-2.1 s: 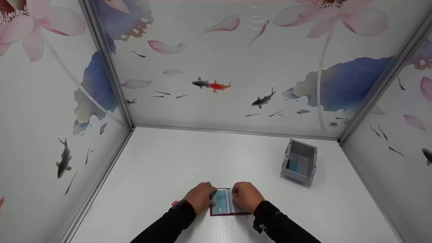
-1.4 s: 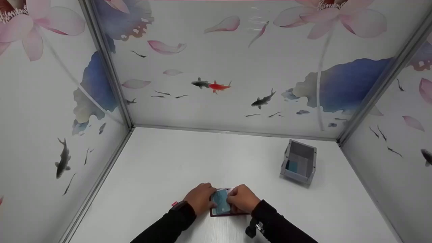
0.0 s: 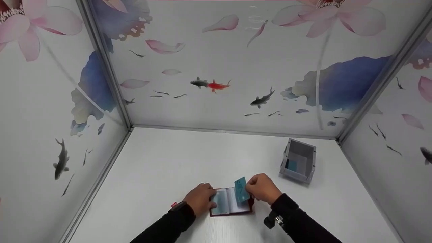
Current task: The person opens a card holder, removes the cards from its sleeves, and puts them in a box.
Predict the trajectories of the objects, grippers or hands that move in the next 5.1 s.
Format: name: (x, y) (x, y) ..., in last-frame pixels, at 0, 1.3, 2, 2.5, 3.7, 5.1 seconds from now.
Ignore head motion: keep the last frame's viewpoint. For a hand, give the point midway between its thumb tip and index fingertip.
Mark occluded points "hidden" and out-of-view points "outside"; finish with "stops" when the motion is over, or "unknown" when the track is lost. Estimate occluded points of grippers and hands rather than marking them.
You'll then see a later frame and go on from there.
teal card: (241, 190) (299, 153) (294, 158) (290, 161) hidden hidden
right hand: (251, 190) (308, 156) (301, 158) (298, 162) (298, 164) (239, 188)

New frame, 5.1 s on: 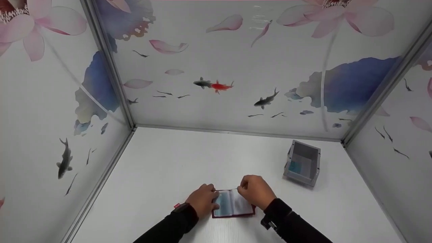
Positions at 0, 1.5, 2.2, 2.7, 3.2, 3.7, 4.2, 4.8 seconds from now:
right hand: (242, 190) (229, 194) (241, 200) (233, 202) stops

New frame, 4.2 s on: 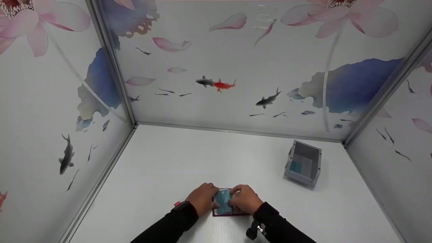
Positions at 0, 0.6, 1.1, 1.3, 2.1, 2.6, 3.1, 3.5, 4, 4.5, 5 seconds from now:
teal card: (224, 201) (226, 201) (232, 198) (237, 195) (269, 180) (291, 169) (304, 161) (300, 159) (297, 161) (294, 163) hidden
right hand: (232, 199) (234, 201) (242, 199) (246, 196) (276, 180) (297, 171) (309, 164) (305, 161) (302, 165) (302, 164) (304, 167)

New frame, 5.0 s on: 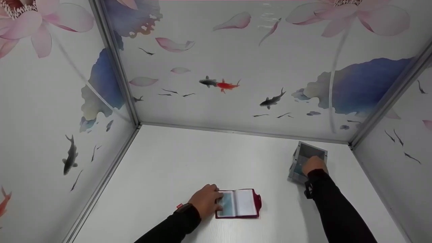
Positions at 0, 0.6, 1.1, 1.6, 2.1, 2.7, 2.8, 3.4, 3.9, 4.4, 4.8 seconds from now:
right hand: (309, 169) (313, 158) (288, 165) (259, 180) (231, 205) (226, 208) (226, 204) (240, 201) (245, 200) (236, 204) (235, 204)

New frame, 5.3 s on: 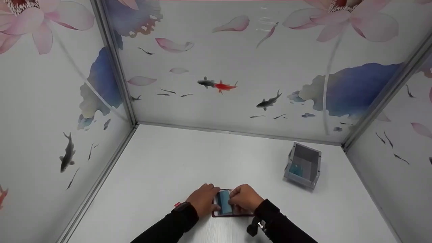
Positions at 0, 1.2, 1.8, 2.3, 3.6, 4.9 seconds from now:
teal card with black stripe: (225, 202) (238, 195) (260, 181) (282, 168) (297, 164) hidden
right hand: (232, 202) (246, 194) (267, 179) (288, 167) (305, 164) (304, 167)

